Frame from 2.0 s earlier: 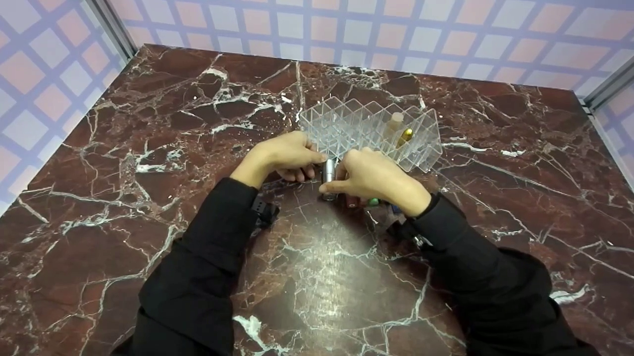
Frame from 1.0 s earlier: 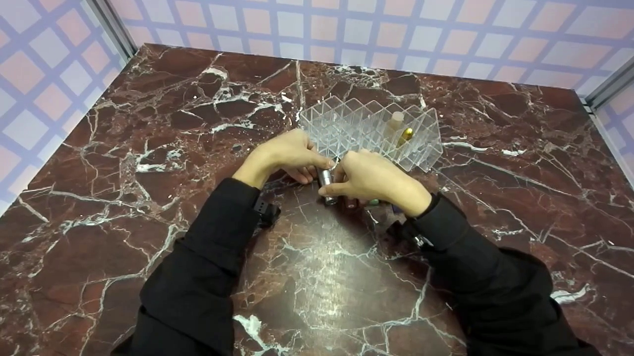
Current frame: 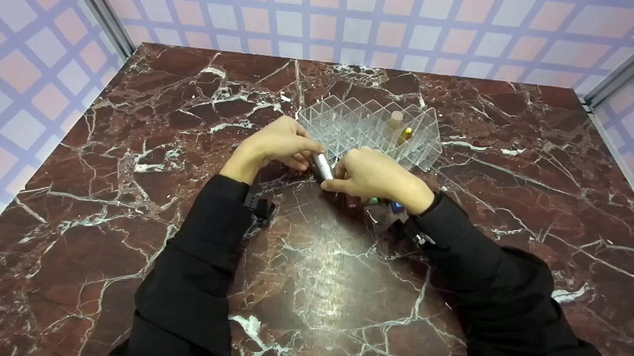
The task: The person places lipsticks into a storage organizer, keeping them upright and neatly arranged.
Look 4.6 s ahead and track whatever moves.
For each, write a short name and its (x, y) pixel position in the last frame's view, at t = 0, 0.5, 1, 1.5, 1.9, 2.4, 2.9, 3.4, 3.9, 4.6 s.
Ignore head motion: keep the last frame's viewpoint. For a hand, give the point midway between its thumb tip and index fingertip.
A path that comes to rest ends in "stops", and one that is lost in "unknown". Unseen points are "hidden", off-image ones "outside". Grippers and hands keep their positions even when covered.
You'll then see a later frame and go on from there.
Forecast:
silver lipstick tube: (324, 169) (324, 163) (328, 157) (331, 147) (332, 140) (335, 125) (335, 108) (334, 102) (329, 101) (327, 101)
left hand: (318, 149) (320, 142) (324, 139) (325, 127) (324, 123) (324, 112) (326, 96) (326, 90) stops
right hand: (327, 187) (329, 183) (331, 176) (333, 163) (336, 157) (340, 140) (341, 122) (343, 110) stops

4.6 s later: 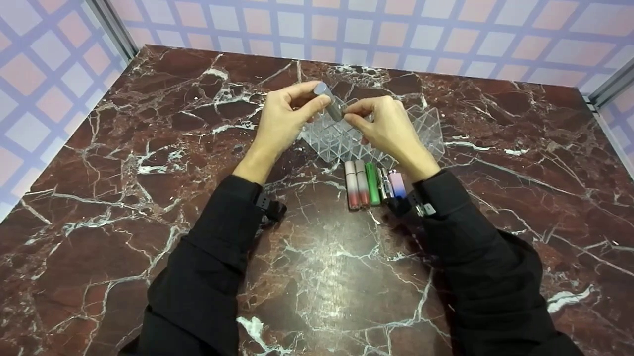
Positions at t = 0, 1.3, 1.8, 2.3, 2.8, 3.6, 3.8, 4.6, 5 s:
silver lipstick tube: (329, 102) (327, 106) (329, 108) (331, 109) (332, 110) (333, 118) (333, 118) stops
left hand: (324, 90) (324, 93) (327, 92) (329, 95) (332, 97) (335, 109) (335, 110) (332, 110) (329, 111)

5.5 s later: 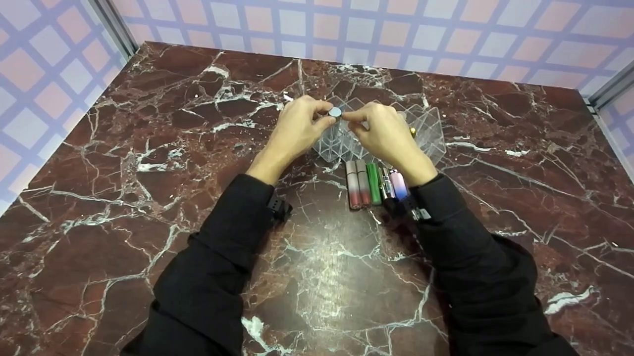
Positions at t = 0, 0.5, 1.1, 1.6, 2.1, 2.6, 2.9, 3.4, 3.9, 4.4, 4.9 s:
left hand: (331, 113) (332, 113) (332, 115) (330, 114) (330, 110) (330, 105) (332, 109) (344, 128) (334, 172) stops
right hand: (343, 117) (343, 118) (343, 118) (342, 120) (344, 123) (356, 130) (362, 145) (355, 177) (349, 193) (347, 201) (352, 216)

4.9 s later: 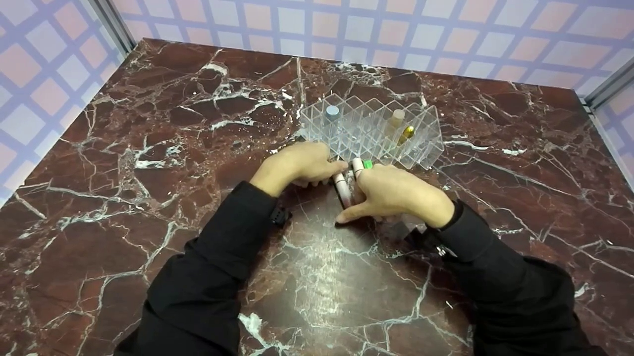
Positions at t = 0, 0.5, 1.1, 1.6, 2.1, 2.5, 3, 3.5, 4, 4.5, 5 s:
white-to-red gradient lipstick tube: (344, 193) (343, 194) (342, 195) (343, 195) (342, 195) (342, 193) (343, 187) (345, 175) (346, 160) (346, 140) (345, 130)
left hand: (330, 169) (331, 170) (328, 169) (328, 170) (327, 170) (326, 170) (326, 160) (325, 146) (326, 133) (325, 121) (325, 111)
right hand: (350, 214) (349, 214) (349, 217) (348, 218) (348, 218) (350, 217) (353, 208) (356, 199) (357, 181) (351, 164) (350, 149)

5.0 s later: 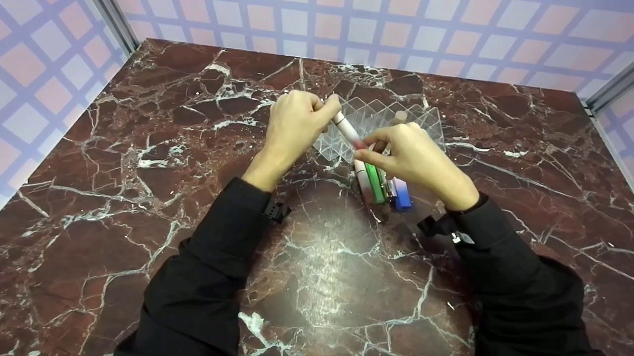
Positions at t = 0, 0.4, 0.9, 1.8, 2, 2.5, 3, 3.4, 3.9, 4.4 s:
white-to-red gradient lipstick tube: (348, 131) (346, 120) (342, 108) (338, 103) (339, 103) (340, 105) (343, 108) (344, 107) (344, 106) (346, 112)
left hand: (328, 112) (327, 102) (323, 89) (323, 82) (326, 83) (334, 88) (340, 89) (343, 91) (343, 91) (345, 98)
right hand: (352, 150) (351, 140) (349, 125) (344, 119) stops

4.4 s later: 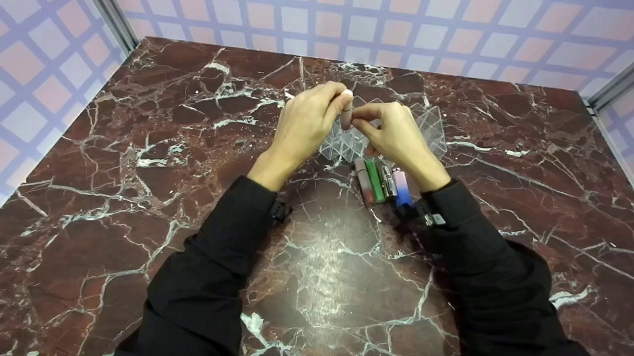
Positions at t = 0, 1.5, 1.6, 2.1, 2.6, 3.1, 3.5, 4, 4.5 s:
left hand: (346, 97) (348, 112) (348, 112) (344, 116) stops

